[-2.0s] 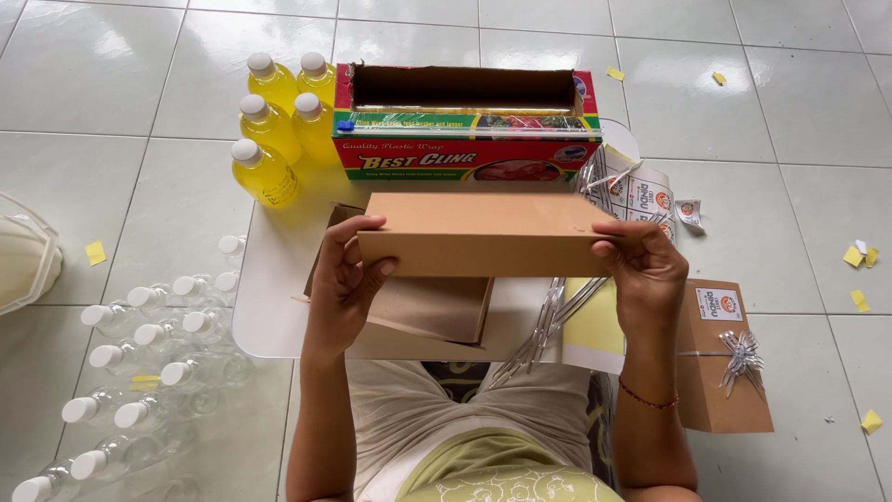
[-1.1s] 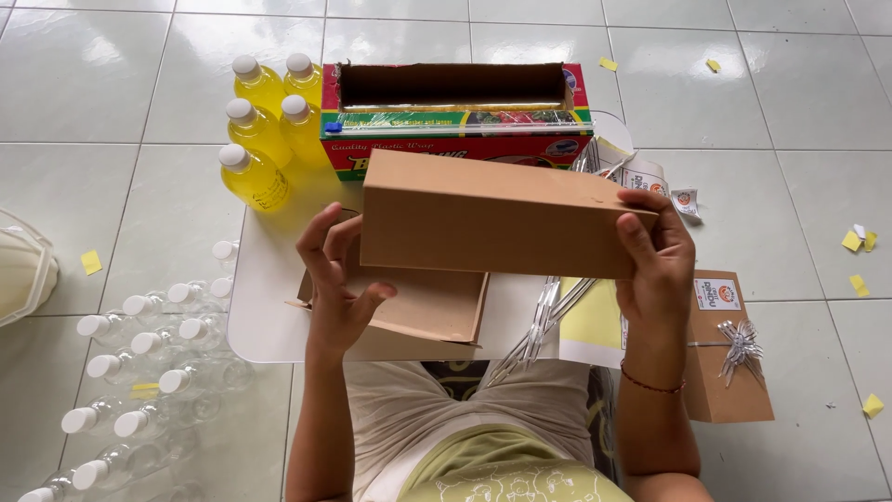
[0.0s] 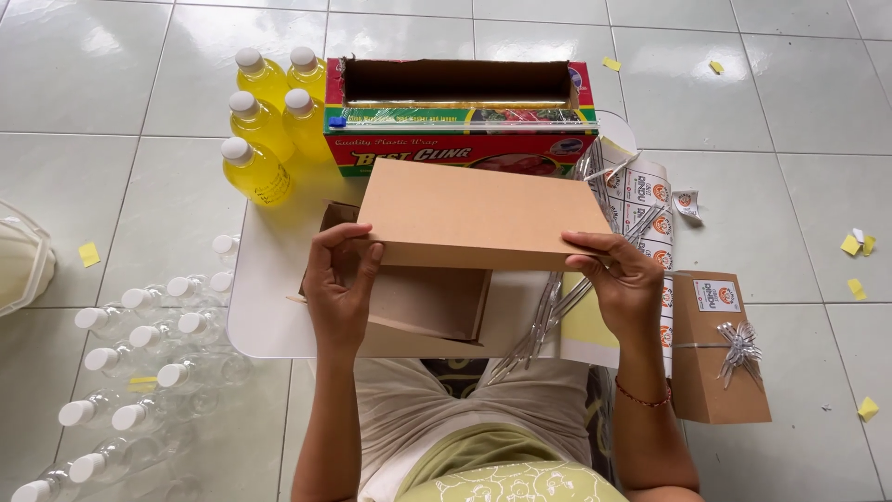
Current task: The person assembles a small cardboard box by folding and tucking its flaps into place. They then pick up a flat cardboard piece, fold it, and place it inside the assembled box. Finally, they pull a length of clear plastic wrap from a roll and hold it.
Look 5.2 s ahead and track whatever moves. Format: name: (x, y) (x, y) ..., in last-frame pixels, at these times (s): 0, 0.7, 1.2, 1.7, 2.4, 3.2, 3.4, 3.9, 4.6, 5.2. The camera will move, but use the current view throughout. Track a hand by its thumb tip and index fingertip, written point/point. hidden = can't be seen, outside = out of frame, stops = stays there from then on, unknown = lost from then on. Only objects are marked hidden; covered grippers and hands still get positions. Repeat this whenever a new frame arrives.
brown cardboard sleeve: (485, 216) (602, 216) (585, 219) (572, 219) (553, 226) (557, 231) (557, 229) (555, 234) (559, 240) (546, 240)
open brown cardboard tray: (404, 286) (386, 253) (370, 228) (362, 233) (361, 247) (369, 250) (370, 250) (367, 255) (367, 251) (359, 254)
left hand: (381, 247)/(361, 224) (440, 323)/(450, 298) (425, 278)/(433, 265) (423, 279)/(437, 269) (426, 285)/(444, 274) (438, 206)/(440, 195) (434, 200)/(441, 196) (437, 202)/(442, 203) (438, 205)/(447, 194) (425, 200)/(432, 200)
right hand: (568, 261)/(573, 235) (705, 253)/(725, 203) (676, 249)/(696, 200) (662, 240)/(676, 194) (630, 243)/(642, 198) (480, 204)/(479, 170) (460, 194)/(472, 183) (459, 192)/(473, 193) (650, 190)/(645, 182) (644, 207)/(641, 200)

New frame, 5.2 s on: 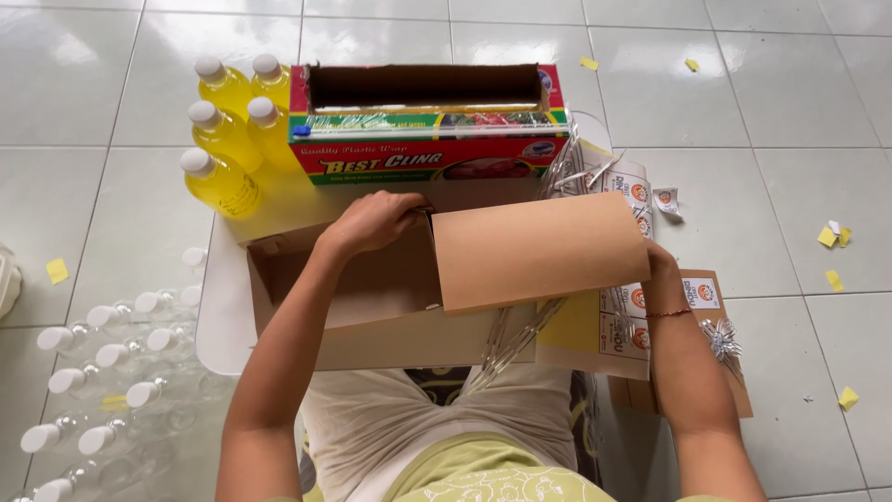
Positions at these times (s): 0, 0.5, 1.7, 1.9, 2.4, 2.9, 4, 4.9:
brown cardboard sleeve: (538, 251) (544, 248) (544, 245) (545, 245) (542, 241) (542, 239) (531, 239) (479, 234)
open brown cardboard tray: (348, 276) (347, 273) (347, 271) (350, 271) (349, 267) (354, 269) (368, 263) (367, 248)
left hand: (416, 217)/(423, 216) (415, 217)/(423, 213) (415, 216)/(425, 218) (418, 215)/(425, 218) (422, 212)/(423, 210) (418, 212)/(413, 186) (287, 240)/(277, 203) (340, 215)/(333, 184)
right hand: (635, 218)/(632, 211) (614, 254)/(611, 245) (631, 279)/(630, 268) (632, 277)/(631, 266) (626, 200)/(626, 191) (641, 194)/(642, 182) (456, 268)/(460, 203) (399, 259)/(408, 197)

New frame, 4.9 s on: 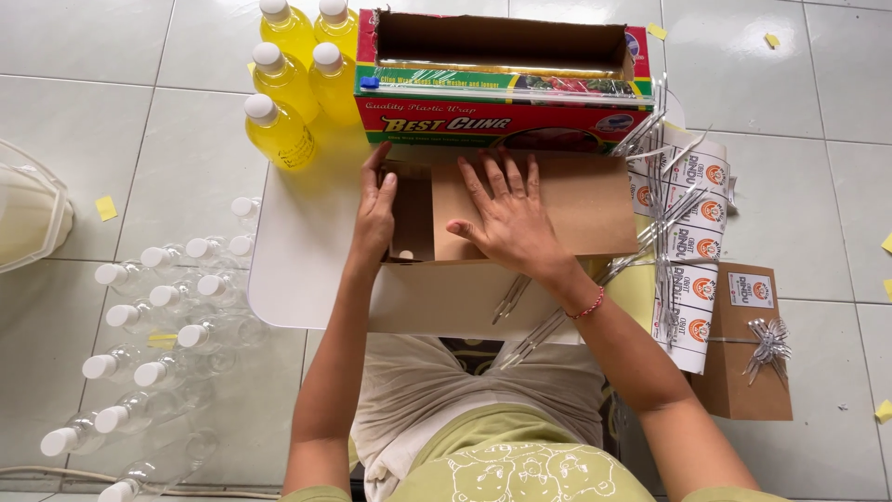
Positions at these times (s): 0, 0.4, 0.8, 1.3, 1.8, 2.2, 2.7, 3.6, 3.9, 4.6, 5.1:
brown cardboard sleeve: (534, 208) (507, 207) (508, 207) (499, 206) (504, 210) (512, 213) (567, 266) (695, 236) (691, 239) (698, 244) (698, 244)
bunch of silver ribbon strips: (613, 268) (613, 268) (613, 268) (613, 268) (613, 268) (613, 268) (613, 268) (600, 287) (598, 287) (584, 263) (572, 271)
left hand: (389, 176)/(384, 143) (384, 174)/(405, 142) (396, 173)/(401, 139) (400, 176)/(402, 143) (400, 181)/(402, 149) (383, 185)/(396, 153) (408, 197)/(424, 166) (568, 289)/(575, 260) (563, 286)/(582, 259) (544, 271)/(568, 251) (390, 73)/(384, 53)
right hand: (447, 227)/(461, 162) (422, 220)/(437, 158) (421, 221)/(436, 158) (561, 191)/(586, 149) (554, 190)/(583, 148) (568, 208)/(585, 171) (641, 276)/(680, 216) (697, 308)/(713, 317) (682, 303)/(702, 314) (642, 282)/(646, 260) (640, 98)/(652, 108)

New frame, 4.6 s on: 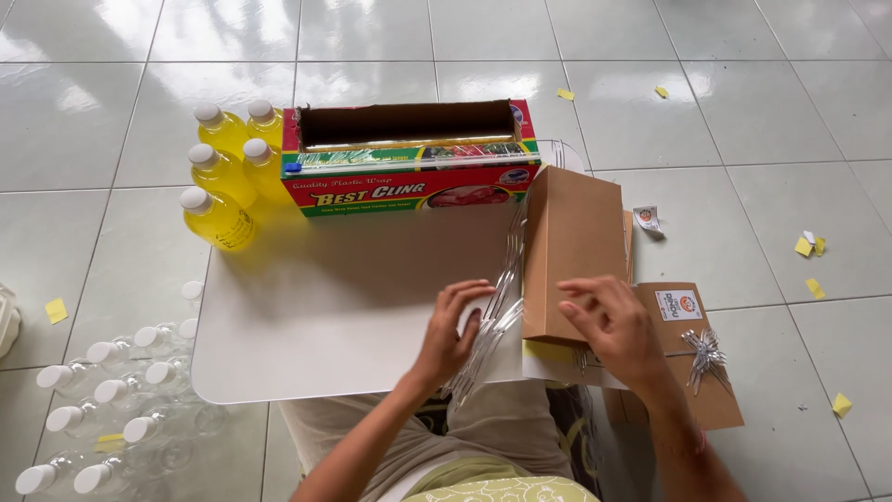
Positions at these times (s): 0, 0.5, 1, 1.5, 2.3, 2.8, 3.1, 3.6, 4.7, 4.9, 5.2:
clear plastic wrap: (410, 156) (410, 156) (419, 158) (417, 157) (412, 154) (416, 155) (414, 156) (410, 158) (432, 172) stops
left hand: (477, 309)/(493, 287) (310, 157)/(303, 141) (304, 147)/(289, 161) (294, 138)/(302, 159) (262, 148)/(277, 142) (297, 153)/(286, 154) (299, 156)/(304, 152) (289, 169)/(284, 157) (325, 192)/(319, 173) (320, 185)/(316, 167) (318, 194)/(300, 172)
right hand: (559, 306)/(562, 286) (530, 149)/(545, 156) (523, 147)/(536, 154) (528, 140)/(531, 149) (543, 143)/(537, 151) (528, 153)/(537, 136) (530, 146)/(519, 144) (542, 149)/(539, 134) (553, 155)/(550, 135) (553, 157)/(548, 140) (548, 158)/(542, 160)

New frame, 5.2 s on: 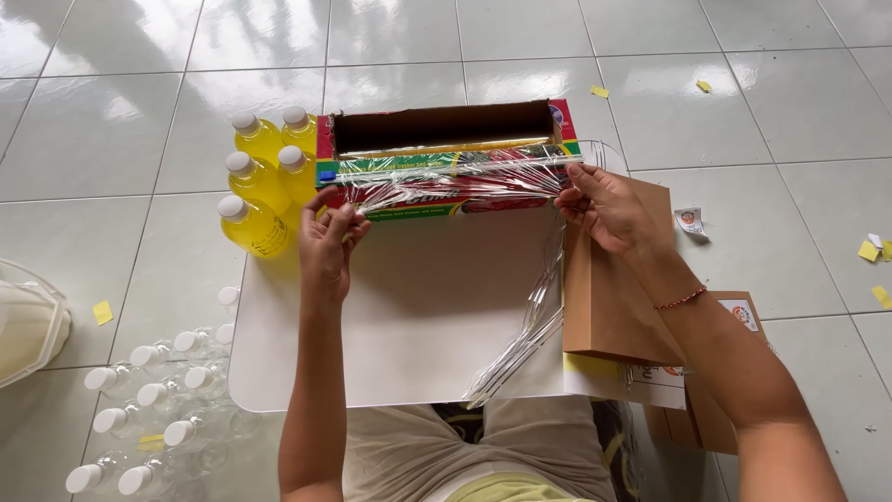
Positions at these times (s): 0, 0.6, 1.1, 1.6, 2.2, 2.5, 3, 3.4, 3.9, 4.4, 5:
clear plastic wrap: (457, 181) (452, 183) (453, 188) (449, 199) (444, 200) (448, 209) (457, 209) (451, 206) stops
left hand: (346, 208)/(329, 186) (345, 196)/(355, 199) (359, 209)/(365, 202) (348, 213)/(359, 198) (330, 218)/(338, 198) (347, 228)/(357, 213) (367, 238)/(358, 205) (347, 224)/(358, 202) (348, 217)/(357, 201) (337, 217)/(347, 198) (327, 224)/(339, 202)
right hand: (579, 166)/(572, 169) (570, 165)/(562, 180) (574, 163)/(559, 178) (559, 173)/(546, 183) (576, 172)/(563, 176) (568, 202)/(550, 198) (563, 194)/(573, 176) (561, 172)/(550, 186) (559, 171)/(541, 177) (571, 166)/(545, 173) (580, 175)/(553, 177)

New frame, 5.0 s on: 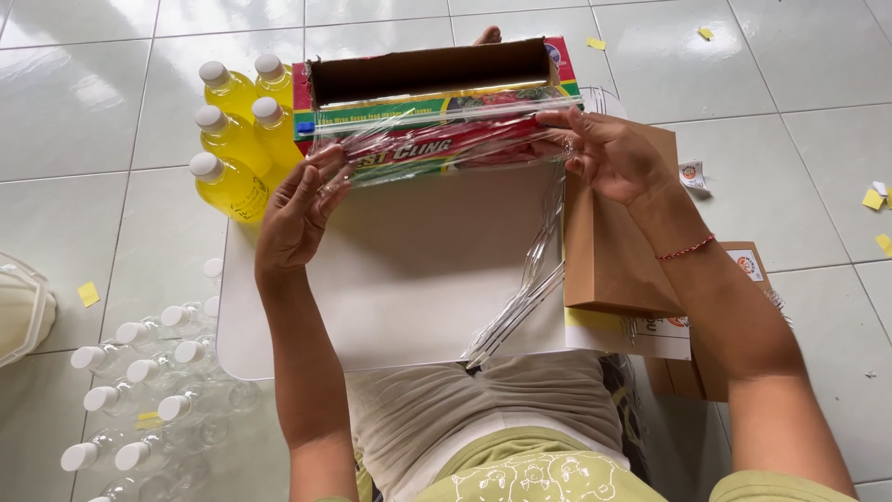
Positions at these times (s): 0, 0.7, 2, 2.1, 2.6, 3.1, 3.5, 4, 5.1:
clear plastic wrap: (440, 142) (446, 153) (447, 150) (444, 153) (442, 178) (442, 164) (440, 155) (439, 150) (435, 157)
left hand: (310, 172)/(322, 149) (340, 182)/(339, 155) (292, 157)/(311, 144) (293, 158)/(310, 146) (323, 199)/(337, 175) (317, 140)/(320, 142) (323, 121)/(341, 138) (313, 125)/(325, 135) (290, 144)/(301, 154)
right hand: (576, 106)/(547, 113) (563, 112)/(551, 126) (583, 108)/(563, 121) (577, 110)/(555, 126) (563, 196)/(550, 165) (560, 113)/(573, 104) (557, 106)/(544, 121) (551, 114)/(545, 126) (572, 123)/(563, 131)

